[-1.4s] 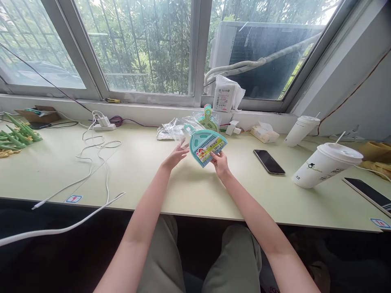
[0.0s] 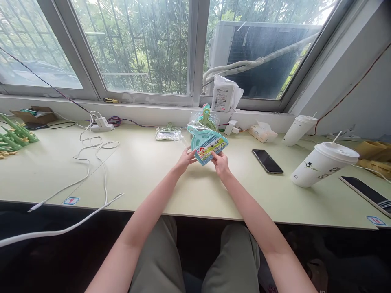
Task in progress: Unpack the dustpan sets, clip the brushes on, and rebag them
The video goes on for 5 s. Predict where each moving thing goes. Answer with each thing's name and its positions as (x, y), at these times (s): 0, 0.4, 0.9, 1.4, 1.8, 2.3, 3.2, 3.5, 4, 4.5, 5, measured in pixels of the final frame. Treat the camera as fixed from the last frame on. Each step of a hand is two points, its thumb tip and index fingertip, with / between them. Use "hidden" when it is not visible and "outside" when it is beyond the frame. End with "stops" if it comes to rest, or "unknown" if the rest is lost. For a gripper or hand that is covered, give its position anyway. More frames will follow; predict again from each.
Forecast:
teal dustpan and brush set: (206, 142) (208, 140) (208, 137) (207, 139) (206, 140) (206, 140) (208, 139) (208, 139) (207, 141) (206, 143) (199, 147)
clear plastic bag: (200, 133) (203, 133) (205, 133) (206, 138) (205, 142) (206, 142) (208, 142) (208, 142) (206, 143) (206, 145) (199, 151)
left hand: (197, 149)/(195, 146) (200, 150)/(194, 140) (204, 151)/(206, 147) (197, 147)/(199, 143) (203, 152)/(200, 146) (202, 152)/(201, 149) (202, 151)/(206, 147) (201, 153)/(202, 147) (201, 153)/(201, 148) (201, 154)/(202, 149) (190, 153)/(191, 149)
right hand: (211, 151)/(213, 149) (214, 147)/(217, 145) (213, 147)/(216, 144) (212, 149)/(214, 146) (210, 150)/(212, 147) (209, 151)/(212, 147) (213, 148)/(215, 145) (212, 149)/(213, 146) (210, 150)/(211, 148) (208, 152)/(210, 151) (215, 158)/(214, 145)

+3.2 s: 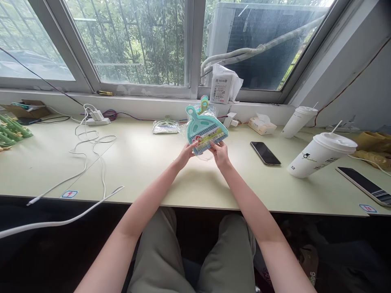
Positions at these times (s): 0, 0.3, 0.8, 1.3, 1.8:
teal dustpan and brush set: (206, 132) (205, 132) (204, 134) (204, 136) (196, 141)
clear plastic bag: (205, 134) (205, 135) (204, 136) (204, 138) (197, 145)
left hand: (199, 144)/(204, 140) (199, 145)/(199, 140) (199, 146)/(199, 141) (199, 147)/(199, 143) (188, 146)/(189, 143)
right hand: (210, 141)/(212, 138) (209, 141)/(211, 139) (208, 143)/(209, 141) (205, 145)/(208, 144) (213, 151)/(212, 138)

